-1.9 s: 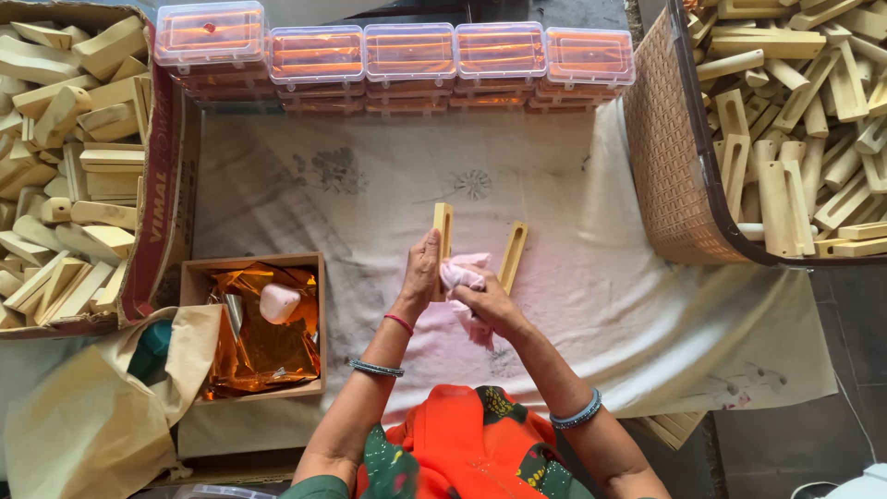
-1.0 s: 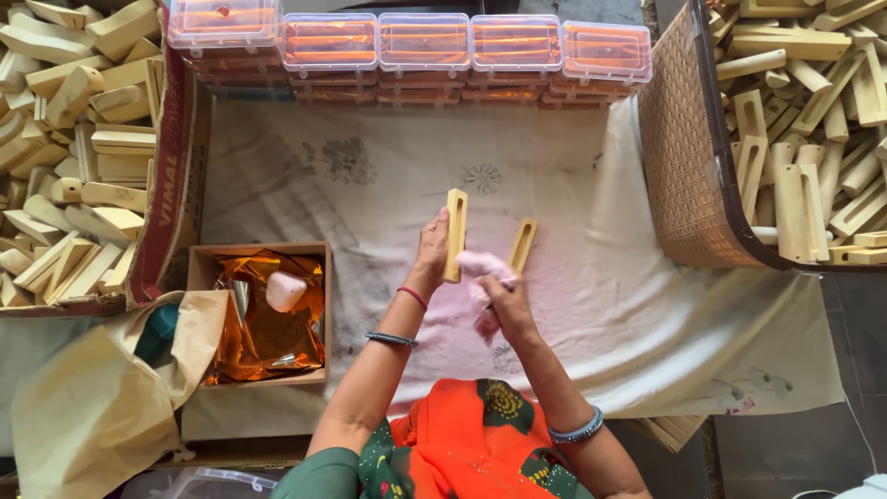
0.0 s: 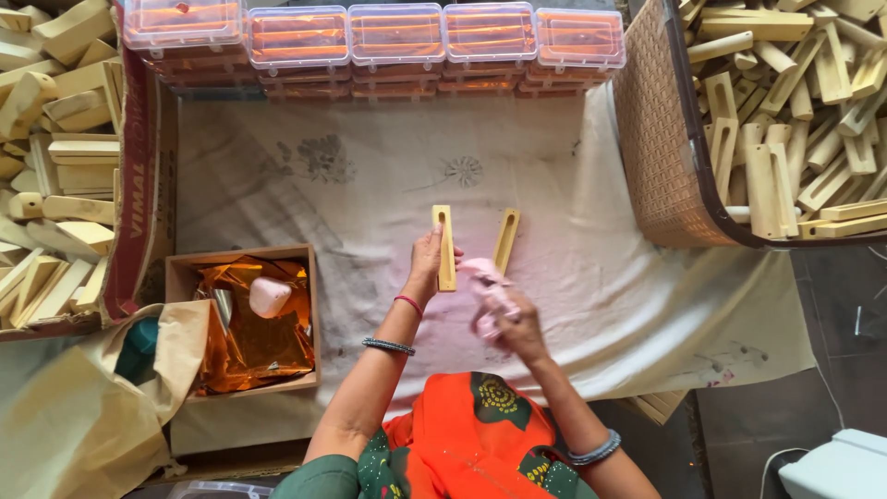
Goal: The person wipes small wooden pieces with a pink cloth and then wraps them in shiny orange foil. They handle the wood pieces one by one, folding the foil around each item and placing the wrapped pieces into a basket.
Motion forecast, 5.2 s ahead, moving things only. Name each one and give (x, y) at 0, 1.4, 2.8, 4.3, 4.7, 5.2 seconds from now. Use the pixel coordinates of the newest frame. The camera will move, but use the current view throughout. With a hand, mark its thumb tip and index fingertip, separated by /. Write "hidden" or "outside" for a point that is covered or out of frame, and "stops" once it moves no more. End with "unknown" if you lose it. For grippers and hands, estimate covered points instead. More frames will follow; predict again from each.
pink cloth: (488, 295) (638, 256) (627, 255) stops
slotted wooden piece: (443, 248) (488, 261) (490, 236) (520, 203) stops
slotted wooden piece: (506, 241) (506, 241) (493, 243) (523, 207) stops
left hand: (439, 224)/(450, 239) (489, 250)/(493, 244) (468, 268)/(452, 240) (455, 296)/(457, 277) (268, 322)/(268, 312) (237, 327)/(213, 326)
right hand: (492, 300)/(493, 295) (590, 271)/(613, 249) (508, 241)/(497, 223) (524, 262)/(530, 230) (512, 261)/(516, 239) (495, 247)/(497, 227)

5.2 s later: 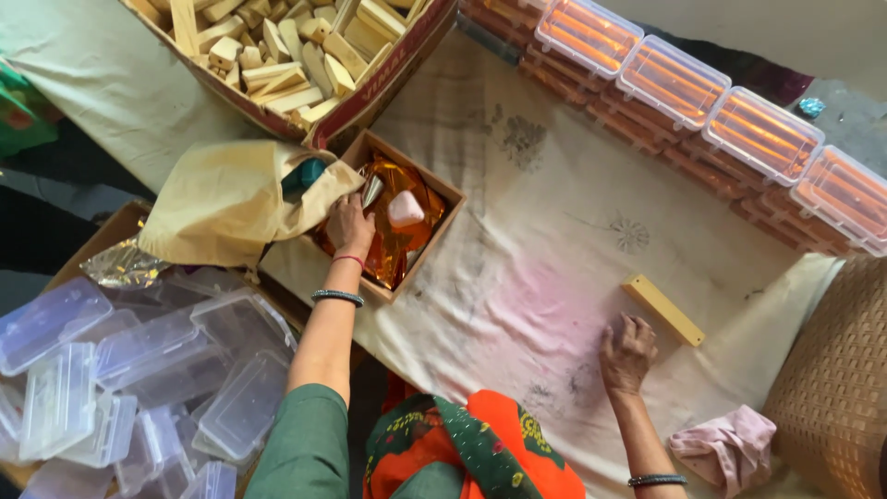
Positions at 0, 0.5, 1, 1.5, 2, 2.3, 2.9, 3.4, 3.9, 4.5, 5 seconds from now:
orange and silver foil sheet: (388, 225) (385, 228) (388, 208) (394, 207) (390, 208) (390, 215) (392, 212) (404, 172) (566, 243) (631, 259) (582, 301)
left hand: (371, 214)/(359, 199) (374, 206)/(372, 204) (392, 211)/(386, 212) (396, 212)/(392, 188) (395, 213)/(393, 188) (376, 199)/(377, 197) (356, 202)/(348, 185) (437, 222)/(429, 204) (444, 210)/(443, 200) (572, 295)/(586, 217) (558, 315)/(587, 244)
right hand: (608, 330)/(624, 316) (482, 232)/(480, 224) (394, 200)/(397, 211) (397, 198)/(402, 211) (402, 197)/(406, 207) (412, 201)/(410, 205) (416, 181)/(417, 189) (473, 144)/(472, 154) (599, 282)/(601, 285) (602, 313)/(608, 310) (602, 340)/(609, 337)

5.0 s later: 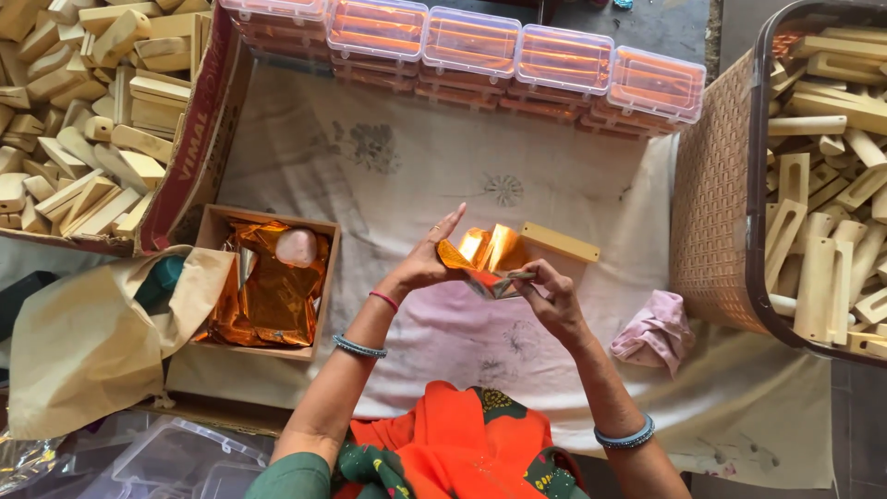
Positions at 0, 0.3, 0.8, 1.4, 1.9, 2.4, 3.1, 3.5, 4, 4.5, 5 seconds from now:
orange and silver foil sheet: (485, 258) (488, 271) (487, 243) (483, 266) (496, 260) (506, 255) (505, 243) (493, 256) (498, 247) (495, 248) (488, 248)
left hand: (473, 279)/(465, 205) (468, 267)/(473, 259) (462, 226)/(463, 236) (457, 219)/(451, 224) (450, 228)/(448, 223) (478, 243)/(475, 249) (508, 271)/(490, 265) (464, 275)/(454, 285) (457, 280)/(451, 284) (451, 281)/(447, 285) (439, 279)/(435, 284)
right hand: (517, 282)/(521, 277) (536, 265)/(538, 260) (523, 226)/(524, 216) (502, 274)/(503, 270) (503, 278)/(506, 280) (508, 277)/(508, 274) (511, 271)/(516, 274) (513, 271)/(527, 259) (473, 256)/(472, 240) (470, 255)/(480, 230) (452, 259)/(467, 221)

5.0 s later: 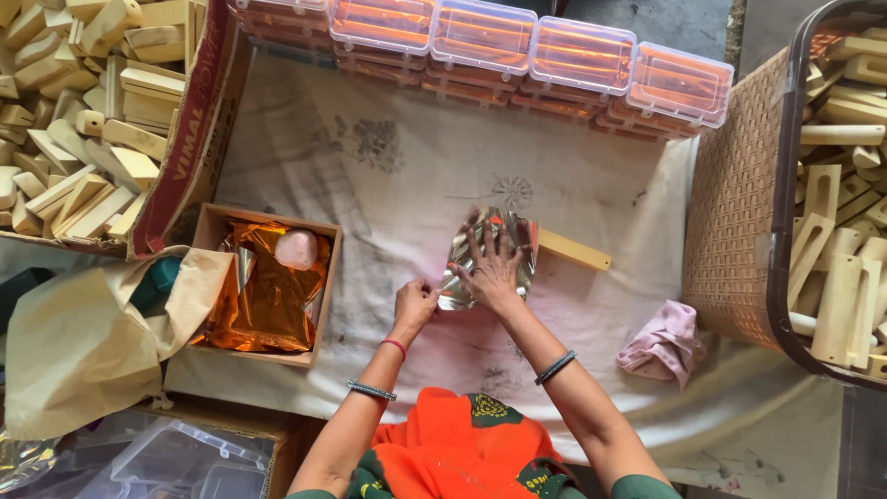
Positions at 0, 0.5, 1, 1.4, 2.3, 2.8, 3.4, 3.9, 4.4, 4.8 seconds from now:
orange and silver foil sheet: (491, 258) (498, 245) (493, 264) (491, 273) (478, 272) (479, 267) (483, 271) stops
left hand: (439, 288)/(435, 293) (502, 258)/(507, 242) (499, 263)/(502, 233) (506, 269)/(505, 228) (460, 283)/(448, 245) (494, 279)/(488, 245) (489, 278)/(486, 245) (500, 295)/(488, 245) stops
right hand: (453, 269)/(469, 230) (465, 270)/(476, 233) (456, 320)/(472, 280) (484, 375)/(467, 351) (478, 273)/(498, 235) (489, 274)/(498, 236) (474, 324)/(487, 282) (486, 362)/(491, 325) (542, 313)/(552, 291) (563, 249)/(570, 217)

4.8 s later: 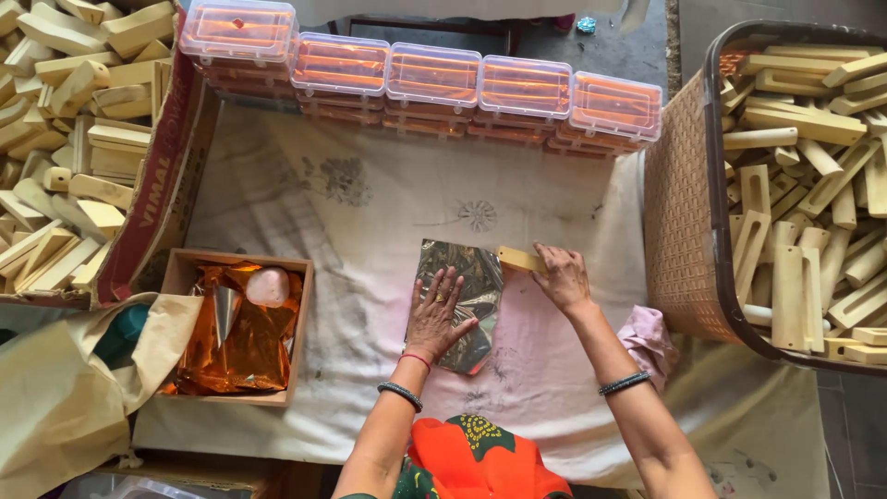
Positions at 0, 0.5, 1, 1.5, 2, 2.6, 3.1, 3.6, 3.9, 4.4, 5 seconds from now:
slotted wooden piece: (531, 261) (528, 262) (522, 269) (453, 267) (451, 264) (448, 277) stops
left hand: (477, 322)/(460, 276) (479, 322)/(461, 275) (476, 320)/(460, 274) (447, 308)/(459, 279) (470, 325)/(455, 287) (470, 347)/(461, 304) stops
right hand: (533, 272)/(536, 241) (530, 275)/(528, 250) (530, 290)/(539, 266) (463, 275)/(456, 254) (459, 275)/(457, 253) (458, 287)/(451, 265) (458, 289)/(451, 265) (455, 290)/(450, 266) (459, 268)/(464, 250) (448, 287)/(446, 261) (457, 290)/(450, 266)

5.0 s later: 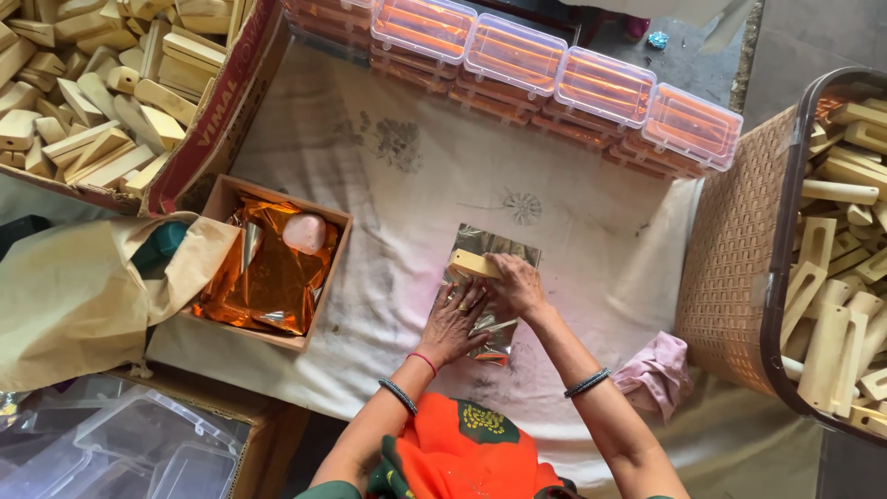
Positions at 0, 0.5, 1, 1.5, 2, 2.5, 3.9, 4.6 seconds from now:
left hand: (492, 335)/(489, 290) (491, 336)/(489, 291) (491, 336)/(490, 291) (482, 331)/(490, 292) (476, 333)/(489, 292) (475, 281)/(480, 258) (471, 295)/(478, 264) (464, 311)/(474, 284)
right hand: (488, 280)/(486, 255) (504, 256)/(511, 239) (506, 250)/(507, 240) (502, 272)/(505, 270) (500, 291)/(500, 280) (503, 297)/(500, 285) (512, 277)/(527, 273) (513, 287)/(510, 267)

